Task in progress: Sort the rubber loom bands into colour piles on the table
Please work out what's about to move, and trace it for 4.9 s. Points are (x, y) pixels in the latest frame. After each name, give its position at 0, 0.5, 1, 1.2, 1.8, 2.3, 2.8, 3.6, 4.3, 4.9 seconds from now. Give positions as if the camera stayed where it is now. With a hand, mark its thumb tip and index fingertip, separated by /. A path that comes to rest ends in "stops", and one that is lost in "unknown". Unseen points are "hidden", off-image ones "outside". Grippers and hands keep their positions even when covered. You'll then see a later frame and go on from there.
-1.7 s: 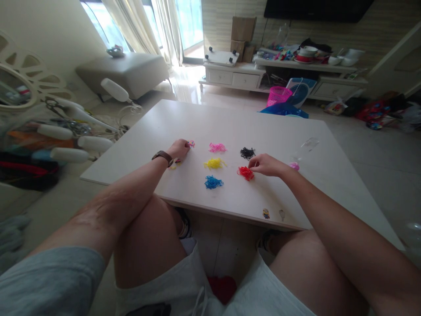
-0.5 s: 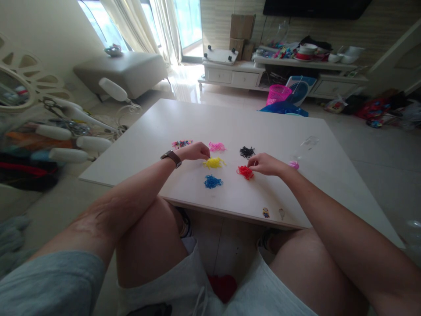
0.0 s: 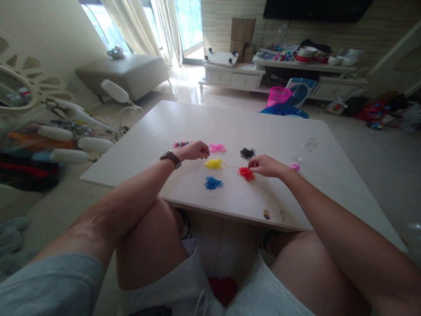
blue loom band: hidden hidden (231, 168) (232, 168) (232, 167) (232, 167) (232, 168) (231, 169) (215, 179) (215, 179)
left hand: (207, 158)/(208, 158) (225, 166)/(227, 169) (229, 170)/(230, 172) (229, 169)/(230, 170) (227, 167)/(227, 169) (228, 168)/(227, 169) (225, 168)/(226, 169) (226, 171)/(227, 172) (213, 179)/(215, 180) (211, 180)/(215, 181)
right hand: (252, 170)/(249, 172) (233, 169)/(234, 171) (233, 170)/(234, 173) (235, 169)/(235, 172) (236, 167)/(237, 170) (237, 168)/(238, 171) (237, 170)/(238, 173) stops

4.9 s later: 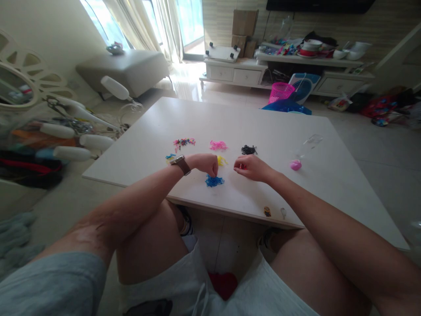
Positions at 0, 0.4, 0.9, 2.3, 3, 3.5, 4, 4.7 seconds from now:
left hand: (212, 177)/(216, 178) (213, 177)/(218, 175) (212, 177)/(219, 178) (175, 153)/(172, 151) (175, 157)/(173, 154) (178, 151)/(175, 148) unknown

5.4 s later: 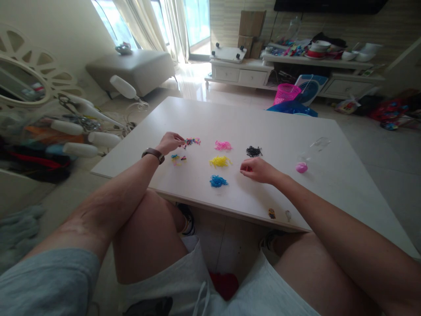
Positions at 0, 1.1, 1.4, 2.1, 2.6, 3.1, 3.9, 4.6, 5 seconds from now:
blue loom band: hidden (230, 160) (230, 160) (220, 172) (221, 175) (221, 175) hidden hidden hidden
left hand: (187, 144)/(185, 143) (231, 158)/(230, 157) (232, 158)/(231, 158) (220, 170)/(222, 171) (220, 176)/(222, 177) (220, 174)/(221, 176) (188, 152)/(187, 151) (184, 159)/(182, 158) (183, 159)/(183, 158)
right hand: (242, 172)/(244, 175) (238, 173)/(227, 163) (238, 172)/(228, 163) (256, 160)/(258, 163) (257, 165)/(256, 166) stops

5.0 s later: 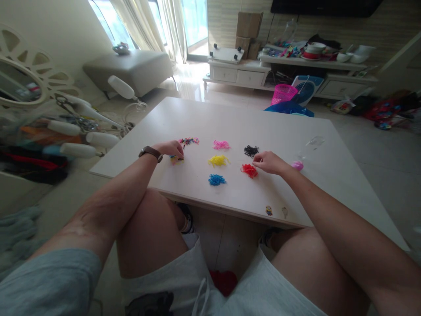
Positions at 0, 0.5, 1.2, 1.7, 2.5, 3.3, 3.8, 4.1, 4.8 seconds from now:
black loom band: (181, 159) (181, 155) (182, 150) (183, 149) (183, 150) hidden hidden hidden hidden
left hand: (182, 158)/(181, 158) (182, 155)/(181, 155) (183, 155)/(181, 151) (185, 152)/(184, 151) (186, 154)/(184, 151) (183, 161)/(184, 159) (182, 162)/(184, 160) (182, 161)/(184, 160) (199, 157)/(198, 156)

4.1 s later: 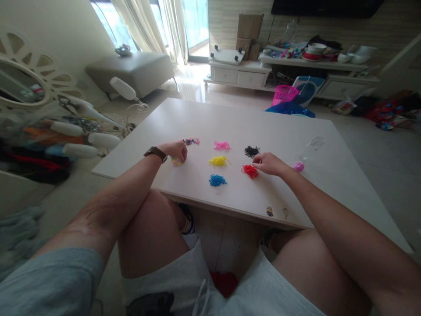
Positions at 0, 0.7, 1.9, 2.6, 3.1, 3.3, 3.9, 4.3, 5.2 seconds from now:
black loom band: hidden hidden (222, 156) hidden hidden hidden hidden hidden (236, 165)
left hand: (183, 162)/(185, 161) (200, 158)/(199, 156) (224, 157)/(222, 157) (226, 164)/(230, 159) (227, 166)/(232, 158) (228, 165)/(232, 159) (232, 161)/(229, 161) (233, 164)/(231, 161) (236, 167)/(234, 166)
right hand: (254, 165)/(254, 168) (254, 166)/(254, 168) (250, 166)/(249, 168) (237, 173)/(227, 166) (235, 177)/(223, 167) (235, 175)/(224, 167) (237, 169)/(228, 163) (237, 168)/(229, 164) (238, 165)/(235, 164)

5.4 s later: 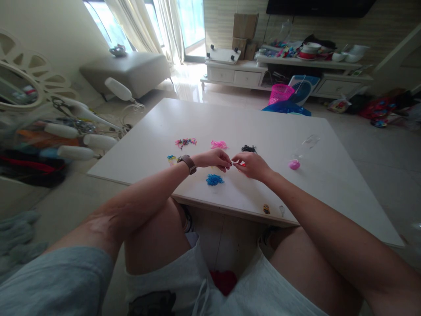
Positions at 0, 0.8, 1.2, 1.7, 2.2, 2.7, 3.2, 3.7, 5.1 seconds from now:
black loom band: (233, 164) (233, 161) (233, 161) (233, 161) (233, 160) (235, 159) (234, 163) hidden (250, 153)
pink loom band: hidden (232, 161) (232, 161) (232, 161) (232, 160) (231, 158) (233, 163) hidden (220, 148)
left hand: (233, 168)/(231, 166) (232, 165)/(230, 164) (232, 166)/(230, 163) (232, 165)/(230, 164) (231, 163)/(229, 162) (229, 162)/(227, 160) (232, 166)/(231, 164) (230, 164)/(229, 163) (218, 149)/(220, 145)
right hand: (235, 164)/(232, 164) (236, 162)/(236, 164) (236, 162)/(236, 164) (237, 162)/(237, 164) (237, 162)/(236, 164) (242, 161)/(240, 163) (239, 164)/(238, 167) (235, 169)/(230, 167) (251, 157)/(249, 152)

